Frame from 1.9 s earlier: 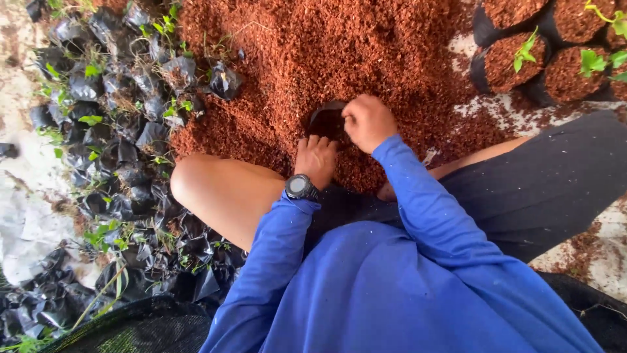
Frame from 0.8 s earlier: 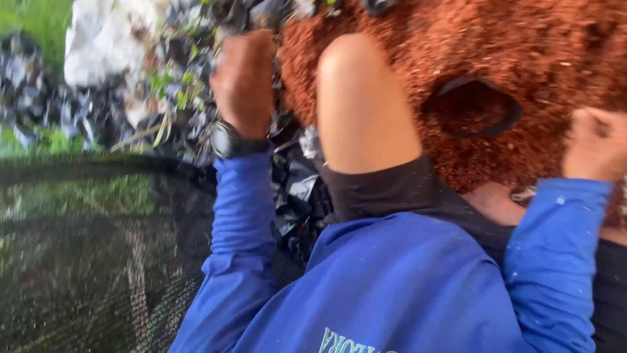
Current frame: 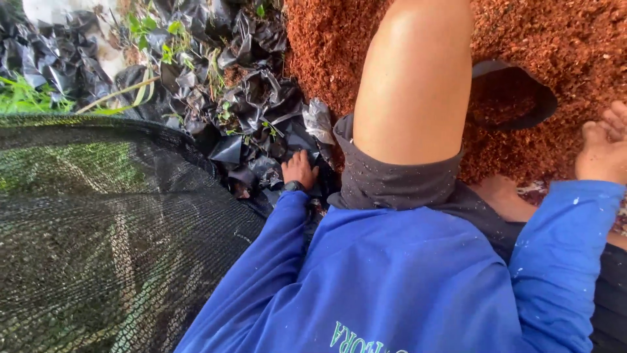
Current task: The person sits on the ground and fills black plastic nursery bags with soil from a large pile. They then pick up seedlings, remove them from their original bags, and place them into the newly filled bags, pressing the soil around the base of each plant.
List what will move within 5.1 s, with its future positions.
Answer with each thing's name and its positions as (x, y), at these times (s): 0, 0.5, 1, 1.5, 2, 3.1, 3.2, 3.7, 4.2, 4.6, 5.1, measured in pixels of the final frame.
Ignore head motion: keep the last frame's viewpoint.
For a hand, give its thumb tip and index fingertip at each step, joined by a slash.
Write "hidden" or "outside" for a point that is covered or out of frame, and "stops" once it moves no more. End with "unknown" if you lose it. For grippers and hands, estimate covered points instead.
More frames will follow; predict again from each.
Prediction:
dark crumpled empty plastic bag: (302, 145) (273, 139) (282, 145) (233, 137) (244, 145) (298, 90) (324, 100) (461, 128) (463, 119) (463, 95) (453, 89)
glossy empty black plastic bag: hidden hidden hidden hidden hidden (328, 74) (373, 80) (479, 94) (512, 83) (518, 94) (520, 94)
left hand: (315, 164)/(303, 153) (271, 152)/(267, 151) (268, 129)/(262, 141) (201, 144)/(206, 151) (237, 156)/(231, 152) (279, 108)/(287, 97) (312, 121)/(316, 87) (513, 95)/(449, 93) (479, 94)/(485, 85) (480, 64)/(469, 84) (458, 69)/(465, 83)

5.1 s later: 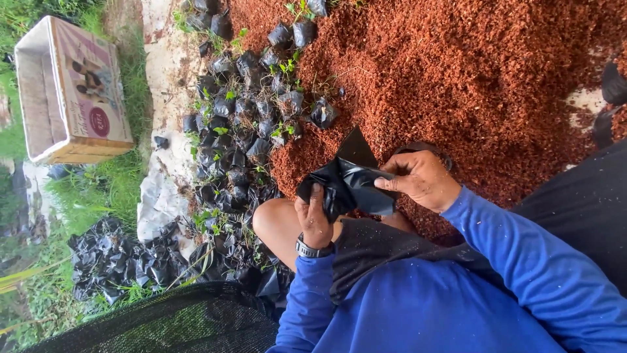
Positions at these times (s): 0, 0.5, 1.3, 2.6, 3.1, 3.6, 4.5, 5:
dark crumpled empty plastic bag: (323, 191) (292, 188) (363, 183) (352, 186) (342, 201) (190, 202) (269, 221) (271, 224)
glossy empty black plastic bag: (362, 176) (475, 64) (381, 183) (344, 128) (330, 126) (314, 122) (369, 190) (369, 190)
left hand: (316, 182)/(324, 186) (270, 191)/(278, 185) (367, 164)/(375, 172) (339, 169)/(352, 181) (328, 182)/(344, 203) (162, 233)/(169, 230) (286, 219)/(281, 213) (280, 128)/(277, 128)
right hand: (376, 184)/(381, 184) (506, 90)/(552, 37) (376, 183)/(392, 182) (371, 178)/(369, 153) (340, 186)/(339, 172) (320, 127)/(318, 128) (373, 144)/(364, 123) (454, 140)/(454, 123)

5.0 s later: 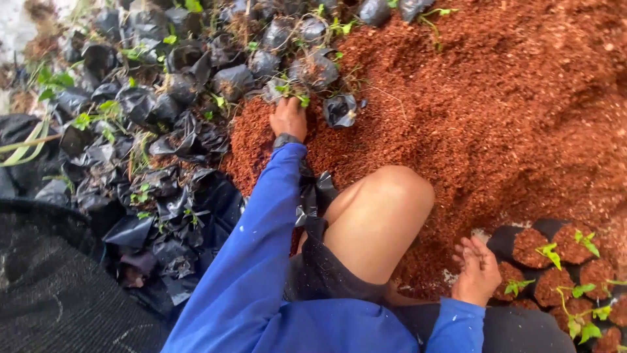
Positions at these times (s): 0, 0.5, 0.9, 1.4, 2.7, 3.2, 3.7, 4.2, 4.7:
green seedling with root ball: (280, 89) (279, 102) (407, 181) (473, 215) (455, 234) (474, 248) (470, 254) (436, 214) (367, 229)
small black seedling bag: (276, 92) (288, 118) (406, 201) (481, 219) (468, 234) (488, 242) (495, 243) (472, 225) (401, 240)
left hand: (299, 106)/(296, 104) (284, 135)/(284, 123) (420, 232)/(433, 232) (506, 230)/(534, 193) (540, 273)/(552, 239) (571, 284)/(582, 266) (570, 293)/(603, 267) (496, 212)/(506, 218) (416, 223)/(412, 223)
right hand: (467, 253)/(475, 240) (486, 254)/(486, 234) (489, 253)/(459, 196) (570, 310)/(573, 233) (572, 333)/(618, 288) outside (571, 292)/(573, 280) (536, 261)/(528, 255) (452, 251)/(446, 240)

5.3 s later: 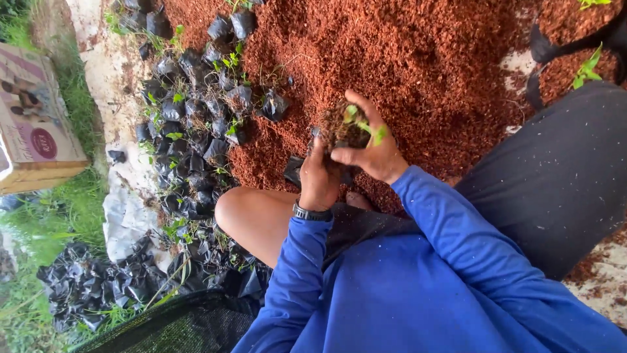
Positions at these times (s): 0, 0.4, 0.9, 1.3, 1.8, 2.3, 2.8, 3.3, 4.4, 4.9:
green seedling with root ball: (348, 127) (356, 127) (354, 127) (389, 102) (388, 109) (339, 157) (347, 158) (349, 159) (359, 155) (352, 158)
small black seedling bag: (338, 167) (321, 142) (312, 142) (346, 127) (171, 191) hidden hidden hidden hidden hidden
left hand: (314, 139)/(336, 138) (327, 153)/(326, 138) (324, 142)/(316, 133) (362, 146)/(360, 140) (177, 191)/(150, 196) (314, 141)/(333, 135) (322, 138)/(352, 135) (319, 136)/(356, 136) (327, 134)/(346, 118) (337, 141)/(351, 139)
right hand: (326, 158)/(341, 96) (363, 131)/(367, 110) (330, 142)/(365, 93) (360, 119)/(385, 89) (373, 116)/(375, 95) (330, 181)/(329, 128) (328, 183)/(334, 137) (330, 182)/(337, 158) (350, 168)/(354, 148) (334, 180)/(348, 137)

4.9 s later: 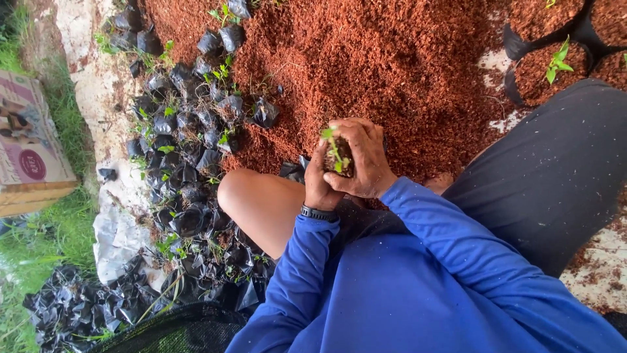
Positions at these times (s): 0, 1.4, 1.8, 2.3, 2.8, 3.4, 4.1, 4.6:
large black nursery bag: (357, 149) (357, 149) (357, 149) (357, 149) (327, 141) (332, 148) (351, 137) (351, 142)
green seedling with root ball: (338, 156) (336, 155) (354, 155) (377, 144) (337, 141) (345, 152) (356, 140) (356, 140)
left hand: (323, 141)/(337, 139) (328, 144)/(342, 144) (345, 144)/(360, 147) (362, 139)/(368, 128) (349, 172)/(349, 172) (352, 163)/(347, 147) (362, 152)/(353, 150) (363, 150)/(355, 144)
right hand: (321, 177)/(332, 135) (319, 182)/(327, 129) (348, 168)/(353, 149) (385, 145)/(391, 130) (344, 157)/(348, 137) (359, 161)/(354, 141) (393, 128)/(393, 114) (405, 162)/(414, 144)

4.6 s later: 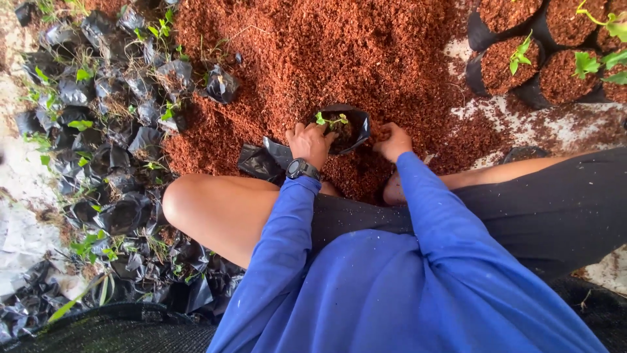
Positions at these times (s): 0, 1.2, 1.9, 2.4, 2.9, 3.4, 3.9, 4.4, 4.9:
left hand: (334, 134)/(325, 127) (330, 139)/(320, 127) (334, 144)/(327, 116) (336, 140)/(332, 130) (334, 137)/(334, 127) (329, 136)/(320, 128) (327, 140)/(321, 126) (318, 139)/(310, 125) (328, 130)/(314, 139)
right hand: (373, 147)/(381, 130) (353, 156)/(353, 143) (371, 142)/(383, 112) (367, 136)/(374, 123) (334, 112)/(327, 98) (350, 148)/(350, 136) (375, 140)/(381, 129) (365, 155)/(370, 139) (358, 127)/(341, 109)

